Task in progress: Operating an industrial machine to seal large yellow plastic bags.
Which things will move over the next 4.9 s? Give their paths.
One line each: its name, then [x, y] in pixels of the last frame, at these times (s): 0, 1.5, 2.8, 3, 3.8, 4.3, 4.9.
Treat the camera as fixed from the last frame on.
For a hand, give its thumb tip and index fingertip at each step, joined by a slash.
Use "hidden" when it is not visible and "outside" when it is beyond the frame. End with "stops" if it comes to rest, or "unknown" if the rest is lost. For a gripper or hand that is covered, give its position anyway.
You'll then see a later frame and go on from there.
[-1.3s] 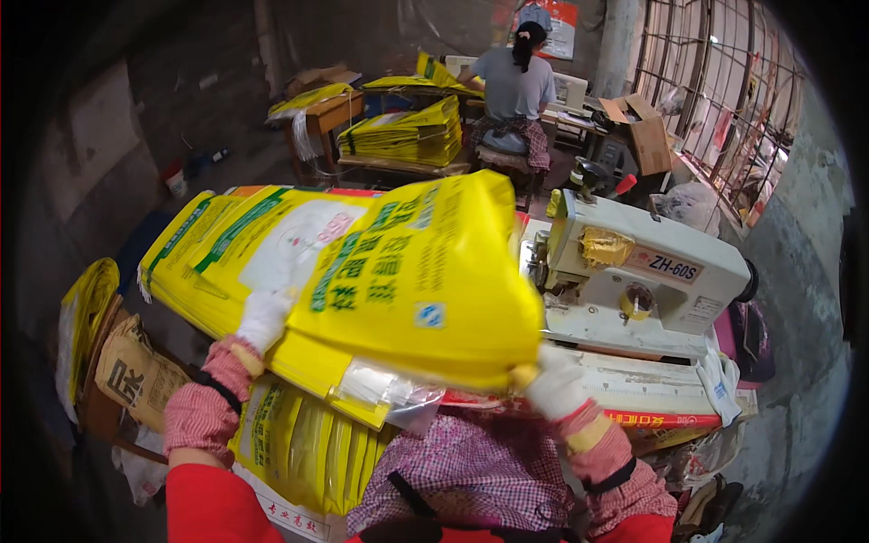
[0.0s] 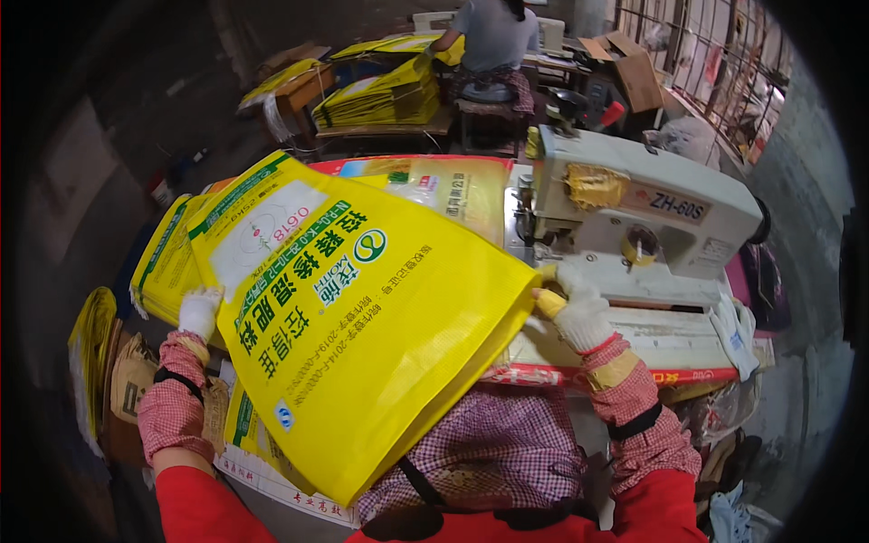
large yellow printed plastic bag: [356, 310] [373, 367] [350, 349] [325, 360] [168, 437] [256, 433] [258, 418]
left hand: [214, 305]/[218, 295] [476, 255]/[471, 240] [311, 434]/[298, 428] [333, 449]/[340, 432] [234, 517]/[234, 507] [335, 507]/[344, 503] [324, 489]/[334, 492]
right hand: [539, 291]/[540, 278] [403, 316]/[387, 300] [496, 350]/[501, 306] [509, 348]/[506, 309] [265, 371]/[261, 364] [320, 395]/[316, 393] [331, 404]/[324, 404]

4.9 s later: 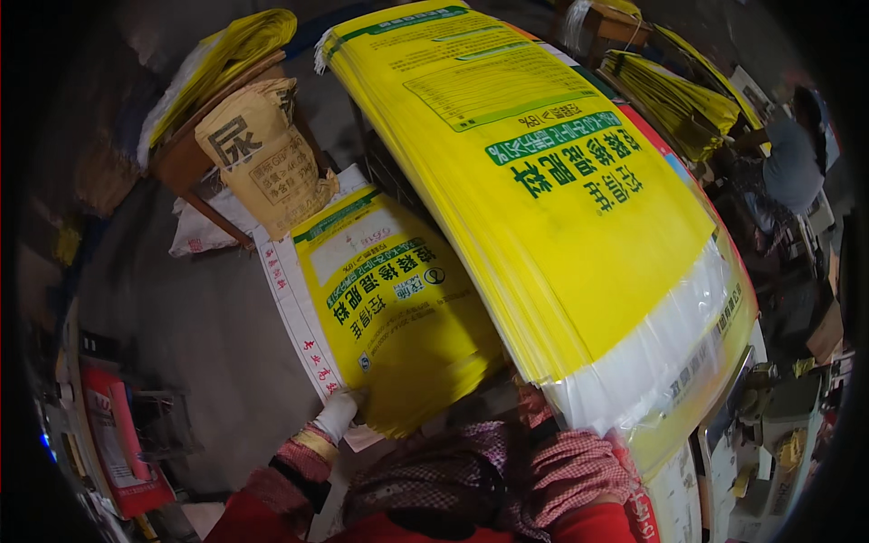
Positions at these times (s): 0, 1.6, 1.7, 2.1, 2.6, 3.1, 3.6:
large yellow printed plastic bag: [387, 301] outside outside outside outside hidden hidden
large yellow printed plastic bag: [550, 163] [559, 168] [564, 166] [545, 147] [550, 157] [565, 166] [522, 178]
left hand: [359, 391]/[364, 399] [567, 373]/[579, 366] [575, 369]/[587, 358] [630, 313]/[622, 299] [672, 217]/[659, 215] [735, 229]/[722, 226] [521, 502]/[528, 491]
right hand: [469, 349]/[458, 337] [652, 319]/[638, 315] [648, 314]/[634, 311] [633, 294]/[620, 299] [688, 332]/[704, 321] [658, 315]/[651, 301] [707, 272]/[691, 242]

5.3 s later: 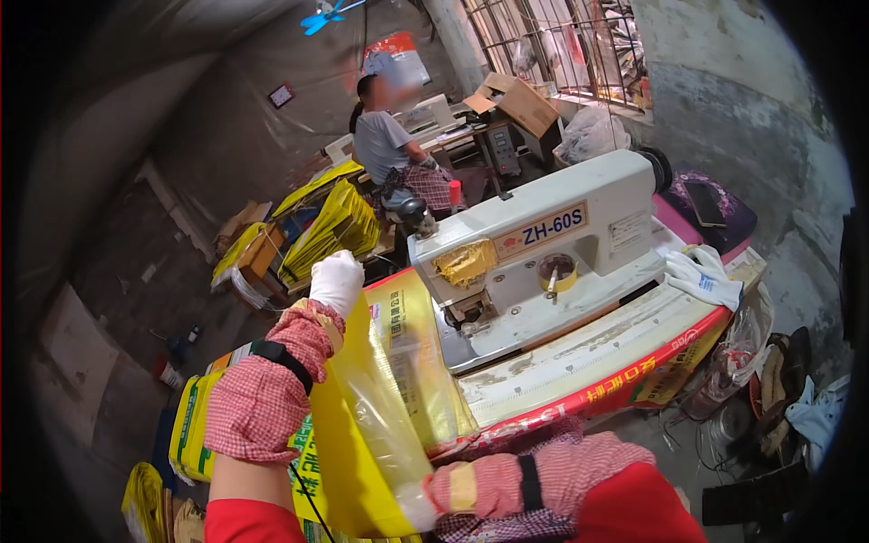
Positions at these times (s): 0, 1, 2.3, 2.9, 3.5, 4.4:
large yellow printed plastic bag: [326, 428] [342, 426] [379, 444] [376, 450] [370, 424] [379, 375]
left hand: [346, 269]/[342, 262] [366, 275]/[363, 274] [430, 319]/[434, 316] [436, 326]/[439, 321] [422, 307]/[422, 307] [466, 379]/[481, 362]
right hand: [393, 506]/[390, 503] [428, 407]/[436, 396] [507, 421]/[499, 421] [496, 435]/[508, 419] [487, 399]/[492, 393] [447, 350]/[453, 346]

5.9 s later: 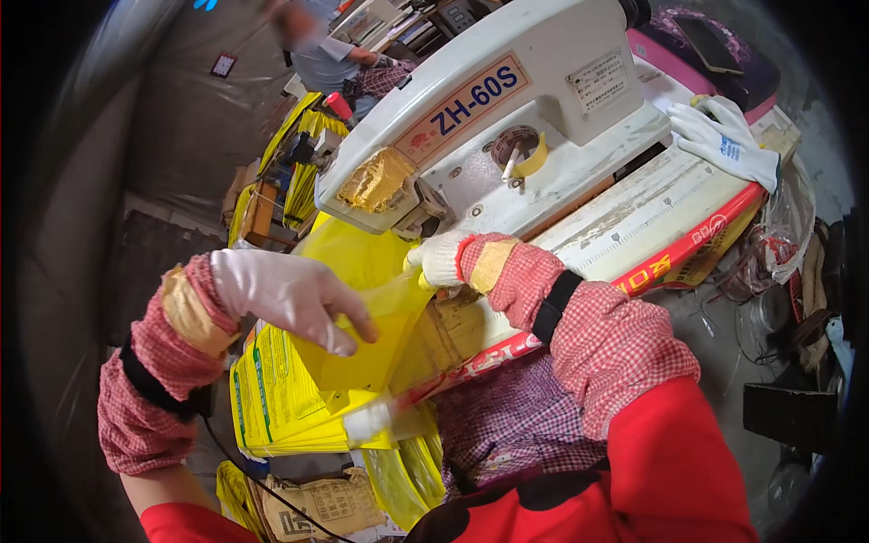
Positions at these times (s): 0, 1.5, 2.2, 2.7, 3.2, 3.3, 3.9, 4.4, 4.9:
large yellow printed plastic bag: [339, 312] [314, 335] [322, 289] [336, 309] [354, 290] [346, 286] [331, 290] [333, 317] [336, 308]
left hand: [354, 355]/[373, 328] [434, 437]/[440, 425] [364, 413]/[353, 394] [424, 426]/[414, 420] [434, 422]/[436, 406] [433, 418]/[421, 404] [428, 424]/[449, 404] [403, 422]/[400, 418] [421, 406]/[427, 396]
right hand: [432, 284]/[411, 273] [394, 323]/[399, 301] [435, 300]/[443, 290] [438, 324]/[439, 313] [438, 274]/[427, 274] [426, 283]/[414, 286] [434, 313]/[434, 302] [422, 317]/[422, 300] [436, 294]/[441, 291]

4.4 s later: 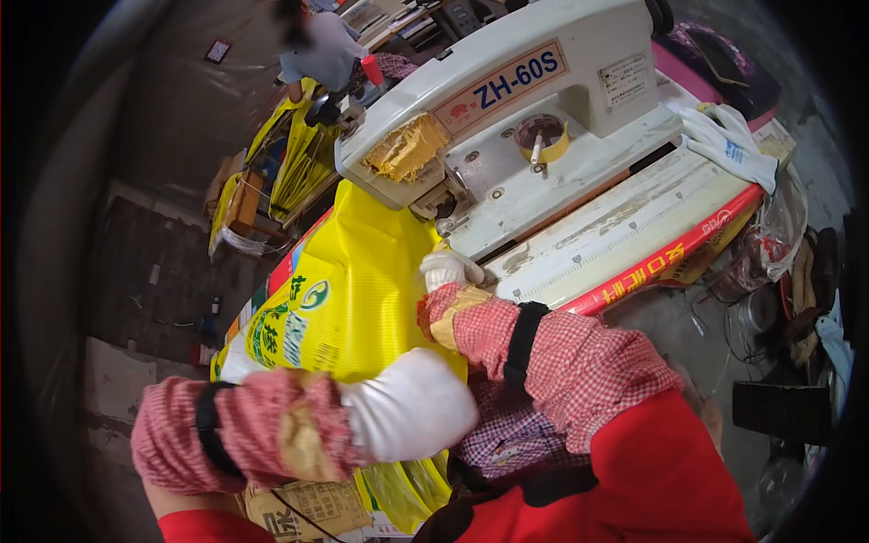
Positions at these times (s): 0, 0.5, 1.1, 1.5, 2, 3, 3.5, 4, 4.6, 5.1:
large yellow printed plastic bag: [339, 299] [340, 289] [283, 259] [239, 317] [211, 309] [186, 309] [348, 371] [314, 403] [305, 394] [322, 395]
left hand: [427, 410]/[424, 406] [444, 393]/[449, 382] [362, 275]/[364, 271] [182, 365]/[161, 358] [230, 346]/[214, 338] [178, 401]/[165, 385] [259, 433]/[255, 428] [329, 322]/[320, 308] [456, 321]/[446, 307] [259, 453]/[249, 445]
right hand: [428, 305]/[427, 288] [447, 279]/[450, 277] [418, 289]/[410, 252] [356, 294]/[357, 286] [434, 184]/[429, 186] [444, 222]/[437, 196] [422, 388]/[411, 378] [423, 317]/[429, 307] [436, 392]/[433, 383] [435, 432]/[420, 428]

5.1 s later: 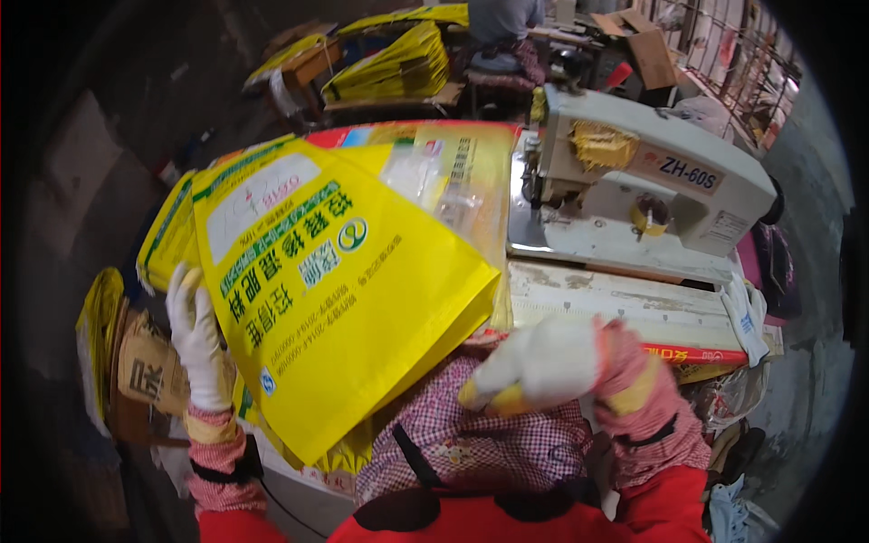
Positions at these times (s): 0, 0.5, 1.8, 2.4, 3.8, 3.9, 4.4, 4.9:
large yellow printed plastic bag: [333, 278] [269, 338] [263, 401] [275, 385] [233, 409] stops
large yellow printed plastic bag: [170, 238] [170, 238] [170, 238] [170, 238] [250, 234] [246, 233] [229, 226] [246, 234]
left hand: [205, 300]/[195, 283] [291, 420]/[310, 405] [321, 472]/[332, 475] [310, 452]/[304, 458] [333, 345]/[333, 332] [342, 263]/[332, 250] [250, 211]/[249, 215] [212, 226]/[206, 230]
right hand: [487, 387]/[462, 376] [476, 316]/[462, 275] [347, 344]/[342, 341] [347, 362]/[336, 360] [375, 235]/[373, 248] [346, 246]/[370, 255] [379, 210]/[401, 190] [361, 202]/[351, 205]

